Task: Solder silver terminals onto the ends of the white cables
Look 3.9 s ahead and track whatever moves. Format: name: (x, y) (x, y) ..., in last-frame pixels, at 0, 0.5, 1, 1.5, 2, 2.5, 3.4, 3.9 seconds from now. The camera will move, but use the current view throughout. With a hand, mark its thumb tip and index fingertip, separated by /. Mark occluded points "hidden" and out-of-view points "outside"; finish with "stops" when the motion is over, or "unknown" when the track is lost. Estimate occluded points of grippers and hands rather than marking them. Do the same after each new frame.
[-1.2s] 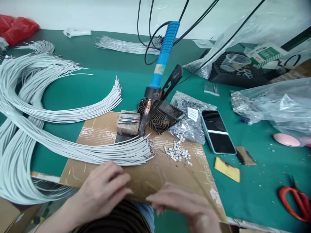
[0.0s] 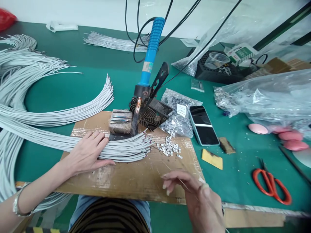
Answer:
single white cable: hidden hidden (72, 163) (70, 166) (72, 165) (77, 168) (70, 170) (71, 171)
thin solder wire: (187, 188) (179, 180) (181, 175) (159, 183) (158, 184) (175, 173) (157, 193) (157, 193)
left hand: (116, 160)/(108, 143) (108, 164)/(112, 162) (105, 181)/(107, 186) (128, 169)/(124, 177) (128, 170)/(126, 184) (134, 196)/(139, 200) (124, 168)/(120, 181) (125, 170)/(121, 183)
right hand: (203, 183)/(166, 178) (206, 180)/(176, 192) (204, 179)/(180, 192) (137, 169)/(132, 165) (126, 171)/(127, 177) (185, 158)/(157, 167) (128, 172)/(124, 168) (129, 172)/(125, 170)

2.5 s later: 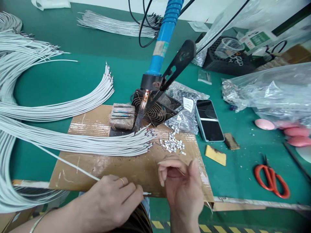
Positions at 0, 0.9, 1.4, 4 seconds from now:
single white cable: (75, 167) (67, 173) (68, 173) (59, 174)
thin solder wire: (182, 173) (162, 195) (163, 196) (143, 177)
left hand: (137, 195)/(142, 198) (127, 168)/(122, 180) (128, 170)/(123, 183) (123, 158)/(121, 166)
right hand: (194, 158)/(162, 166) (130, 172)/(127, 169) (131, 172)/(128, 171) (127, 169)/(128, 170)

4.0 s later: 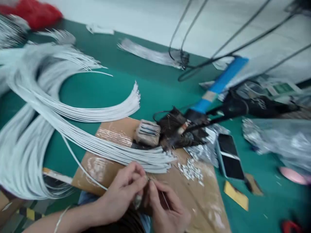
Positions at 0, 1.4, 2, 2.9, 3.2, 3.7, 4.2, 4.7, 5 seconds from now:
single white cable: (87, 174) (95, 176) (97, 173) (99, 171) (102, 170) (108, 169) (109, 169) (111, 168) (108, 168)
thin solder wire: (166, 202) hidden (213, 210) (212, 208) (194, 204) (194, 206) (194, 205) (192, 204) (174, 178)
small silver terminal: hidden hidden (184, 167) (181, 171) (163, 176) (160, 178) (161, 177) (160, 175) (160, 170)
left hand: (152, 176)/(144, 183) (150, 178)/(143, 187) (151, 175)/(144, 179) (152, 171)/(145, 176) (155, 173)/(148, 177) (159, 179)/(153, 181) (160, 179)/(154, 181) (158, 175)/(155, 179) (156, 169)/(153, 172)
right hand: (149, 188)/(148, 189) (185, 180)/(179, 188) (188, 169)/(187, 171) (182, 173)/(183, 173) (164, 175)/(162, 174) (161, 176)/(160, 173) (161, 175)/(161, 173) (163, 173)/(160, 172) (180, 175)/(173, 165)

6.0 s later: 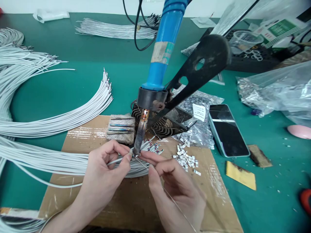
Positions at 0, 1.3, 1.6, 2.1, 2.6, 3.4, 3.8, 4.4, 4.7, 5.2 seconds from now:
single white cable: (57, 186) (53, 185) (53, 186) (53, 187) stops

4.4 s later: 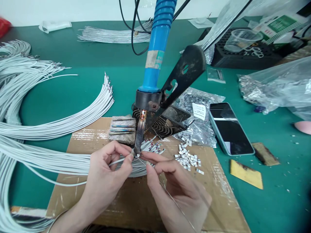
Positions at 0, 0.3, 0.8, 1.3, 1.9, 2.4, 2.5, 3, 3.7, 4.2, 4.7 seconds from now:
single white cable: (60, 184) (60, 185) (59, 185) (60, 186) (59, 185) (59, 186) (59, 188) (59, 189) (59, 188) (58, 201) (57, 204)
thin solder wire: (168, 193) (167, 193) (168, 194) (169, 194) (168, 194) (170, 196) (169, 196) (170, 197) (169, 196) (181, 204) (179, 196)
small silver terminal: (138, 155) (138, 155) (137, 156) (138, 156) (138, 156) (137, 157) (137, 157) (137, 157) (138, 156) (138, 169) (141, 197)
left hand: (135, 156)/(132, 161) (135, 155)/(131, 160) (135, 157)/(132, 161) (135, 156)/(131, 162) (134, 155)/(133, 162) (133, 155)/(132, 163) (133, 156)/(133, 163) (134, 153)/(132, 162) (134, 154)/(132, 162) (133, 167)/(130, 176) unknown
right hand: (147, 164)/(151, 177) (148, 164)/(150, 176) (147, 164)/(149, 176) (147, 163)/(148, 174) (146, 164)/(149, 174) (146, 164)/(146, 173) (145, 165)/(145, 174) (144, 163)/(145, 171) (144, 165)/(145, 172) (215, 170)/(198, 169) (252, 172)/(268, 184)

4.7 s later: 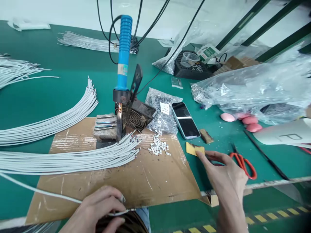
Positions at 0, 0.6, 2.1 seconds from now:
thin solder wire: (150, 167) (147, 159) hidden
small silver terminal: (124, 176) (129, 209) (129, 209)
yellow sponge: (195, 150) (118, 148) (206, 158)
right hand: (198, 148)/(207, 155) (126, 147)/(127, 146) unknown

